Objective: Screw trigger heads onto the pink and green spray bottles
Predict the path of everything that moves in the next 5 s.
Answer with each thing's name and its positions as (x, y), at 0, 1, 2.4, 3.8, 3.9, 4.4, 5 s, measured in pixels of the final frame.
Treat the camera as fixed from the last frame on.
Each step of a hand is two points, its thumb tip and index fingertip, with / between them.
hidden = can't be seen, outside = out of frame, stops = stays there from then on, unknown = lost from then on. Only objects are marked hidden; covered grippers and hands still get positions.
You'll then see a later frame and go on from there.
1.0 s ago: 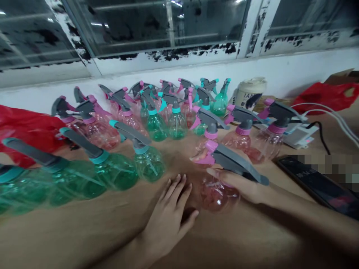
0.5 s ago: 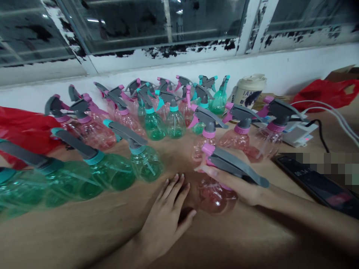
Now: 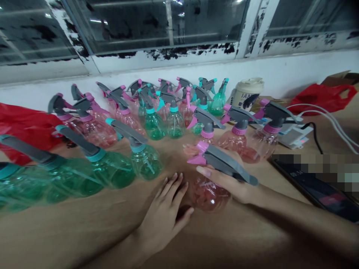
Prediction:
right hand: (198, 171)/(192, 157) (200, 170)/(189, 159) (201, 172)/(199, 173) (202, 170)/(194, 166) (202, 170)/(197, 170) (200, 173)/(192, 168) (201, 172)/(194, 162)

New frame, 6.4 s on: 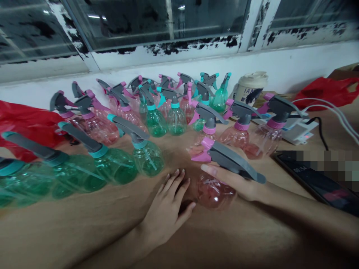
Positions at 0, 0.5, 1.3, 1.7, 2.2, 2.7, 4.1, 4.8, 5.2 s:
pink spray bottle with grey trigger head: (217, 179) (217, 179) (216, 179) (216, 179) (215, 180) (194, 168) (176, 144) stops
pink spray bottle with grey trigger head: (207, 135) (207, 135) (207, 135) (207, 135) (207, 135) (207, 135) (207, 135) (210, 141) (231, 165)
left hand: (191, 204)/(190, 181) (192, 204)/(191, 181) (192, 203)/(190, 181) (192, 203)/(190, 181) (193, 204)/(190, 185) (169, 219)/(171, 198) (179, 197)/(184, 182) (175, 179)/(181, 163) (186, 192)/(187, 179)
right hand: (203, 169)/(195, 157) (204, 168)/(201, 165) (202, 170)/(200, 160) (198, 185)/(192, 164) (221, 209)/(223, 170) (190, 197)/(201, 164) (226, 149)/(224, 146) (201, 144)/(210, 129) (214, 170)/(226, 154)

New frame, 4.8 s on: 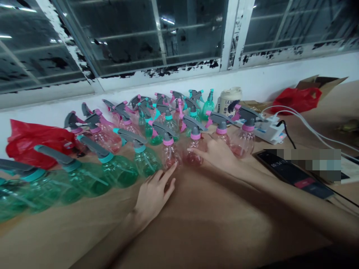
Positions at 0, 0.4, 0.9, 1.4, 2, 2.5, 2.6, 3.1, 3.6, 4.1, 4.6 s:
pink spray bottle with grey trigger head: (194, 144) (206, 159) (212, 198) (227, 192) (221, 172) (211, 164) (206, 161) (203, 157) (202, 158) (203, 161) (203, 162)
left hand: (171, 180)/(175, 166) (179, 190)/(180, 179) (215, 222)/(202, 181) (231, 221)/(212, 180) (205, 210)/(198, 179) (197, 202)/(196, 184) stops
right hand: (191, 148)/(198, 136) (200, 168)/(211, 155) (210, 212)/(219, 183) (213, 177)/(217, 172) (214, 158)/(210, 158) (204, 154)/(200, 154) (201, 153)/(199, 154) (196, 150)/(195, 149) (197, 152)/(197, 155) (199, 158)/(195, 155) (199, 160)/(194, 158)

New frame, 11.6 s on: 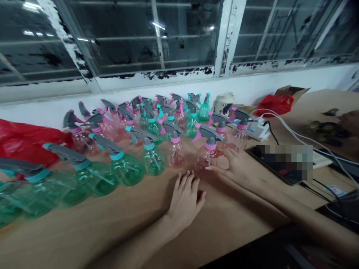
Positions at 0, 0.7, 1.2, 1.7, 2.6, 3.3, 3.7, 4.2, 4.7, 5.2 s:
pink spray bottle with grey trigger head: (208, 152) (199, 141) stops
pink spray bottle with grey trigger head: (220, 134) (220, 134) (220, 134) (220, 134) hidden (227, 163) (216, 180) (217, 180) (218, 180) (234, 169)
left hand: (202, 192)/(199, 180) (200, 190)/(199, 178) (200, 189)/(200, 176) (201, 190)/(200, 178) (200, 189)/(200, 178) (207, 196)/(203, 174) (215, 205)/(204, 170) (213, 206)/(206, 172) (215, 211)/(205, 171) (210, 202)/(206, 175)
right hand: (211, 165)/(215, 150) (200, 152)/(205, 138) (201, 152)/(206, 134) (201, 151)/(206, 137) unknown

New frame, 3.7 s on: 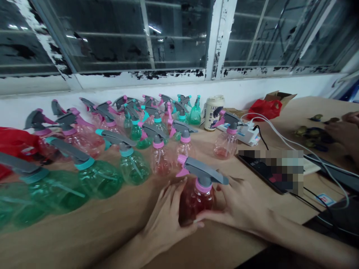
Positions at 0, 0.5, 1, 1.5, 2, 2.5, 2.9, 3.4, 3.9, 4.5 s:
pink spray bottle with grey trigger head: (201, 194) (201, 195) (203, 195) (220, 182) (223, 176) (223, 176) (223, 175) (223, 175) (223, 175) (222, 178)
left hand: (200, 222)/(188, 181) (198, 223)/(191, 183) (201, 229)/(191, 182) (196, 217)/(192, 186) (193, 216)/(193, 191) (194, 215)/(193, 191) stops
right hand: (199, 217)/(210, 188) (189, 192)/(182, 164) (200, 183)/(194, 181) (218, 171)/(220, 170) (222, 165)/(223, 166) (220, 166)/(222, 167) (220, 167)/(221, 166) (219, 164)/(225, 169) (212, 165)/(210, 164) (210, 167)/(207, 171)

